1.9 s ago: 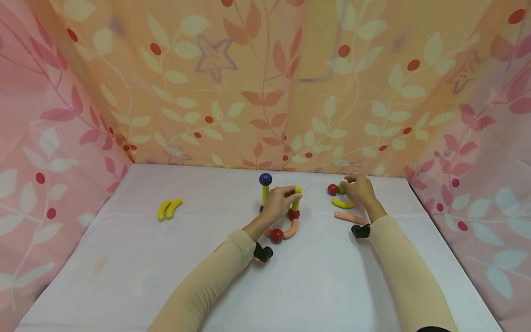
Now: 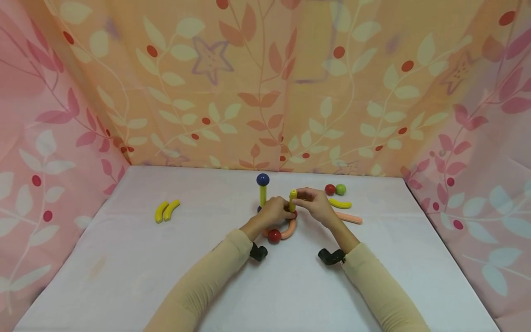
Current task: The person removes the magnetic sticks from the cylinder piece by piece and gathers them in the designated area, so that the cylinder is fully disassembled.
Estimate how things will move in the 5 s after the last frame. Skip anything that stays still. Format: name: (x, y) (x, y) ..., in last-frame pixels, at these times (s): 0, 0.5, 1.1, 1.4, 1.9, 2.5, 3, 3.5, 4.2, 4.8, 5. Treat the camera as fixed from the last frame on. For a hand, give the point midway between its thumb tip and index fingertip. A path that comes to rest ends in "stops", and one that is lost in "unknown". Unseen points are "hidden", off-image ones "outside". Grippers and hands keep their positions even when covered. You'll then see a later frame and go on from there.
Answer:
straight yellow stick: (293, 201) (295, 199) (307, 190) (316, 196) (336, 211) (349, 228) (351, 232) stops
left hand: (295, 216) (295, 216) (293, 215) (293, 215) (294, 215) (294, 214) (294, 213) (294, 211) (254, 201) (265, 190) (266, 190)
right hand: (292, 197) (294, 193) (306, 184) (313, 191) (331, 209) (342, 227) (345, 233) (336, 223) (290, 188) (260, 180) (261, 181)

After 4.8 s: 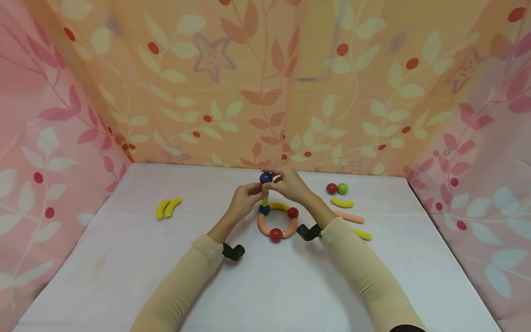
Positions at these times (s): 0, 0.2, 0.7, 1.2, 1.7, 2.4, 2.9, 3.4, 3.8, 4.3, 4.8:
blue ball: (266, 178) (267, 178) (268, 177) (274, 172) (294, 168) (316, 175) (322, 181) stops
right hand: (261, 179) (262, 180) (264, 177) (271, 171) (289, 167) (312, 173) (318, 183) (318, 183) (313, 176) (294, 179) (271, 185)

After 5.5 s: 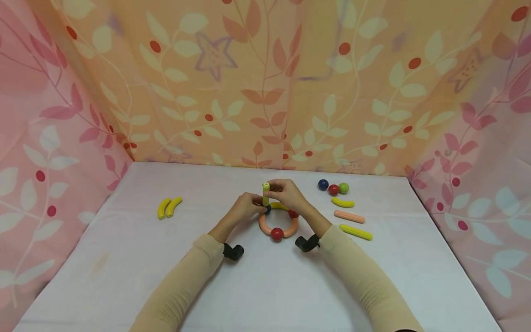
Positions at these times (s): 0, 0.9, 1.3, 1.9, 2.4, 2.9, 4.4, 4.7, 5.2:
straight lime-green stick: (265, 194) (273, 183) (275, 185) (296, 195) (324, 221) (347, 240) hidden (363, 248) (363, 248)
right hand: (263, 191) (270, 177) (271, 178) (290, 190) (316, 218) (340, 241) (300, 226) (283, 225) (272, 235)

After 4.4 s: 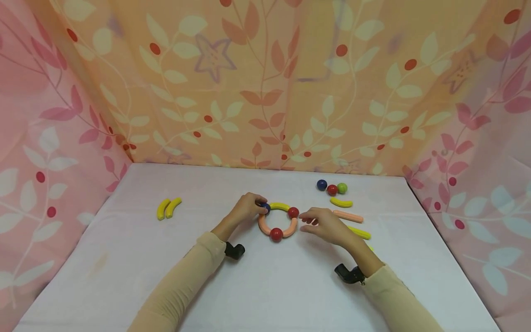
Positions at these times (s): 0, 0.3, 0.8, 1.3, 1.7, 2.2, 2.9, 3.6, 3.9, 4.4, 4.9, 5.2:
blue ball: (265, 208) (265, 208) (265, 208) (265, 208) (265, 208) (265, 208) (265, 208) (265, 208) (265, 208) (275, 212) (281, 214) (281, 214)
curved yellow stick: (280, 207) (280, 207) (280, 207) (280, 207) (280, 207) (280, 207) (280, 207) (280, 207) (280, 207) (289, 215) (292, 222) (293, 225)
red ball: (275, 235) (275, 235) (275, 235) (275, 235) (275, 235) (275, 235) (276, 234) (278, 235) (278, 235) (269, 237) (261, 231) (261, 232)
red ball: (293, 213) (293, 213) (293, 213) (293, 213) (293, 213) (293, 213) (293, 213) (297, 214) (299, 215) (299, 227) (292, 240) (292, 240)
curved pink stick: (291, 229) (291, 229) (291, 229) (291, 229) (291, 229) (291, 229) (291, 229) (291, 229) (291, 229) (288, 241) (275, 244) (275, 245)
left hand: (266, 208) (266, 208) (266, 207) (259, 214) (261, 219) (262, 222) (262, 224) (263, 222) (262, 221) (265, 217) (270, 214) (269, 215)
right hand: (299, 225) (282, 224) (271, 234) (271, 236) (271, 236) (271, 236) (272, 236) (280, 222) (290, 213) (293, 229) (289, 228) (280, 214)

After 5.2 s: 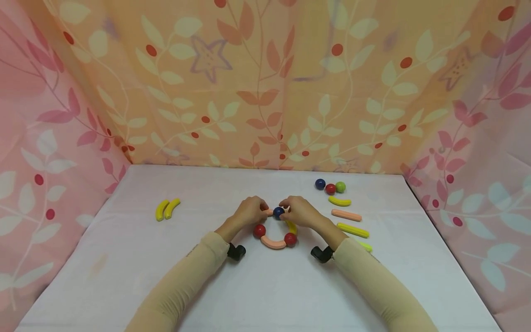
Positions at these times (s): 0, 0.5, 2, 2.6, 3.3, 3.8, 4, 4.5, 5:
curved pink stick: (262, 215) (263, 215) (231, 203) (192, 201) (183, 203) stops
left hand: (268, 215) (267, 215) (236, 203) (195, 199) (185, 201) (192, 198) (214, 200) (269, 209) (280, 213)
right hand: (278, 214) (275, 214) (274, 214) (274, 214) (276, 214) (281, 215) (284, 218) stops

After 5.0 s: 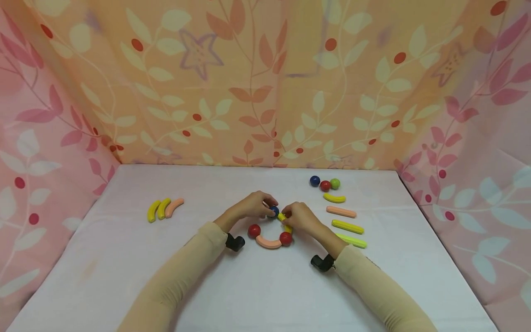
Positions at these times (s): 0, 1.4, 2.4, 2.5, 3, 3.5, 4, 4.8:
blue ball: (273, 211) (260, 183) stops
curved yellow stick: (285, 221) (285, 221) (285, 221) (285, 221) (285, 223) (277, 219) (268, 217) (263, 226)
red ball: (254, 231) (254, 231) (254, 231) (254, 231) (254, 231) (264, 247) (280, 246) (288, 249)
red ball: (285, 239) (285, 239) (285, 239) (285, 239) (285, 238) (289, 228) (281, 217) (278, 219)
curved pink stick: (267, 243) (267, 243) (267, 243) (267, 243) (267, 243) (281, 244) (289, 232) (291, 234)
left hand: (275, 211) (260, 182) (265, 180) (269, 184) (280, 217) (269, 219) (267, 219) (266, 227)
right hand: (281, 220) (280, 221) (286, 229) (286, 231) (284, 235) (288, 226) (280, 216) (273, 220)

